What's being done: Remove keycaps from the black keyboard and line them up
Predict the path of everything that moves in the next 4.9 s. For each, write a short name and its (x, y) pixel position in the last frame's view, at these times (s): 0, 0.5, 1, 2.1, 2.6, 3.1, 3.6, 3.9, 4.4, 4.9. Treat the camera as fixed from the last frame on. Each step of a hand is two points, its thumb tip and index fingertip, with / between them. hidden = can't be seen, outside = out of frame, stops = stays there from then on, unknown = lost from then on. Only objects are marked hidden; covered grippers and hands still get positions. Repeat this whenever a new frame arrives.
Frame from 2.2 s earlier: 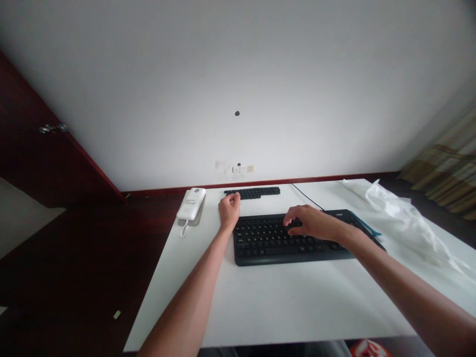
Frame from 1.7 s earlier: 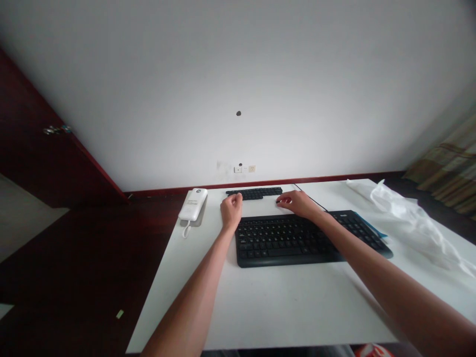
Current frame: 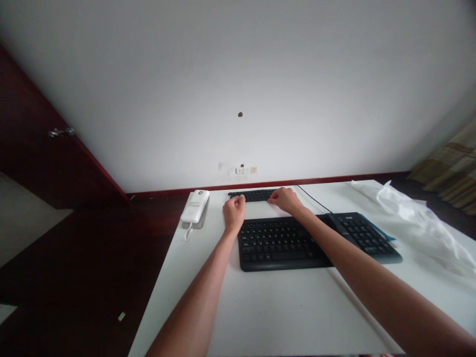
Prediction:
small black keycap: hidden hidden (303, 230) (279, 208) (273, 202) (273, 201) stops
small black keycap: hidden hidden hidden hidden hidden hidden hidden hidden (308, 234) (295, 216)
right hand: (271, 200)/(271, 201) (272, 201)/(273, 201) (302, 229)/(302, 232) (283, 212)/(285, 213) (275, 204)/(277, 204) (275, 200)/(275, 201) (274, 199)/(275, 201) (275, 199)/(276, 201) (308, 234)/(306, 233) (297, 217)/(292, 216)

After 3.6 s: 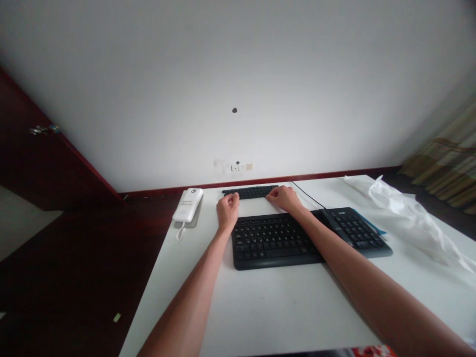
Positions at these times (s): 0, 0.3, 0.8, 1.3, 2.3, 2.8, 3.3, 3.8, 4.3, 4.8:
small black keycap: hidden hidden (302, 230) (288, 213) (274, 201) (270, 195) stops
right hand: (268, 196)/(269, 198) (269, 196)/(271, 198) (301, 231)/(299, 229) (291, 214)/(285, 213) (277, 202)/(277, 203) (273, 197)/(273, 198) (273, 196)/(272, 198) (273, 196)/(272, 198) (273, 196)/(272, 197) (276, 197)/(275, 194)

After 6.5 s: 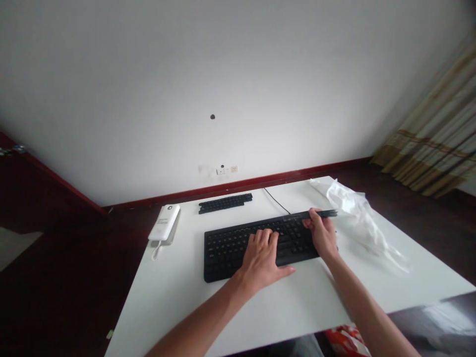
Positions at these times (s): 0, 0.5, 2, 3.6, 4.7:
long dark prying tool: (320, 215) (315, 215) (303, 227) hidden (300, 218)
left hand: (295, 270)/(281, 236) (302, 265)/(285, 239) (289, 247)/(282, 238) (285, 243)/(283, 237) (285, 244)/(283, 236)
right hand: (309, 210)/(306, 216) (311, 212)/(306, 212) (288, 232)/(290, 235) unknown

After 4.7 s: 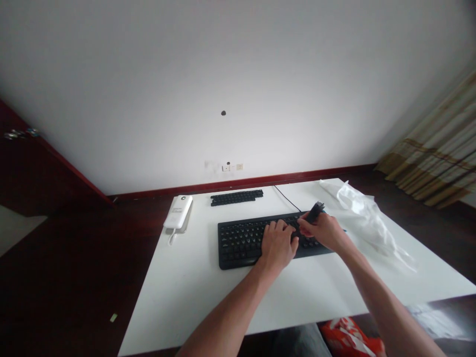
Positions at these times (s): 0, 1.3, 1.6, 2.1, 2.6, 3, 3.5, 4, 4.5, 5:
long dark prying tool: (312, 215) (327, 193) stops
wide black keycap: hidden hidden hidden hidden hidden hidden hidden (297, 227) (274, 217) (280, 224)
left hand: (298, 238)/(295, 231) (301, 233)/(300, 231) (300, 231)/(300, 230) (301, 231)/(299, 229) (303, 235)/(302, 234) (301, 234)/(301, 234) (299, 234)/(301, 233) (298, 229)/(299, 227) (278, 221)/(277, 218) (279, 226)/(289, 224)
right hand: (299, 221)/(301, 224) (309, 191)/(308, 195) stops

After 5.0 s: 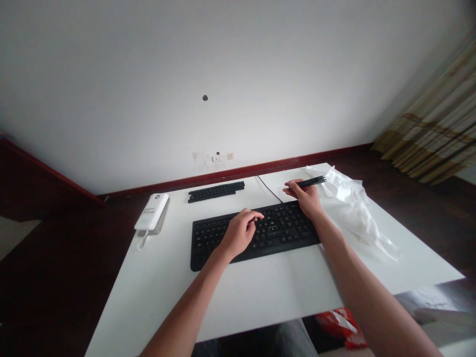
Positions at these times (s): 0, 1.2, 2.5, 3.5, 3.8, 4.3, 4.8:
long dark prying tool: (308, 182) (298, 215) (304, 218) (305, 184) (293, 173) (295, 174) (298, 172)
left hand: (254, 222)/(264, 219) (265, 237)/(270, 231) (266, 236)/(270, 231) (265, 235)/(270, 232) (265, 234)/(272, 231) (265, 234)/(272, 229) (249, 221)/(259, 206)
right hand: (289, 181)/(290, 184) (279, 222)/(282, 220) (282, 224)/(285, 222) (281, 190)/(282, 191) (275, 176)/(277, 178) (278, 177)/(280, 180) (281, 175)/(282, 179)

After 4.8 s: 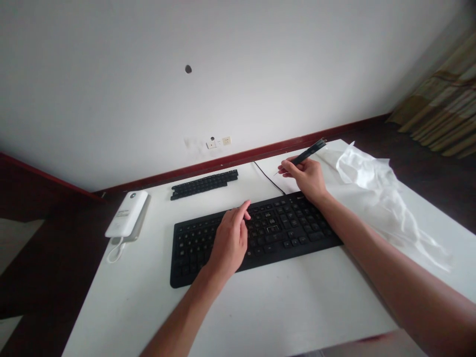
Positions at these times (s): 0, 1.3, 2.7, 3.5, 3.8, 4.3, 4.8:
wide black keycap: hidden (235, 192) (233, 184) stops
left hand: (242, 222)/(253, 202) (233, 195)/(238, 184) (233, 186)/(233, 182) (232, 185)/(234, 175) (232, 184)/(234, 175) (232, 184)/(235, 174) (259, 214)/(258, 203)

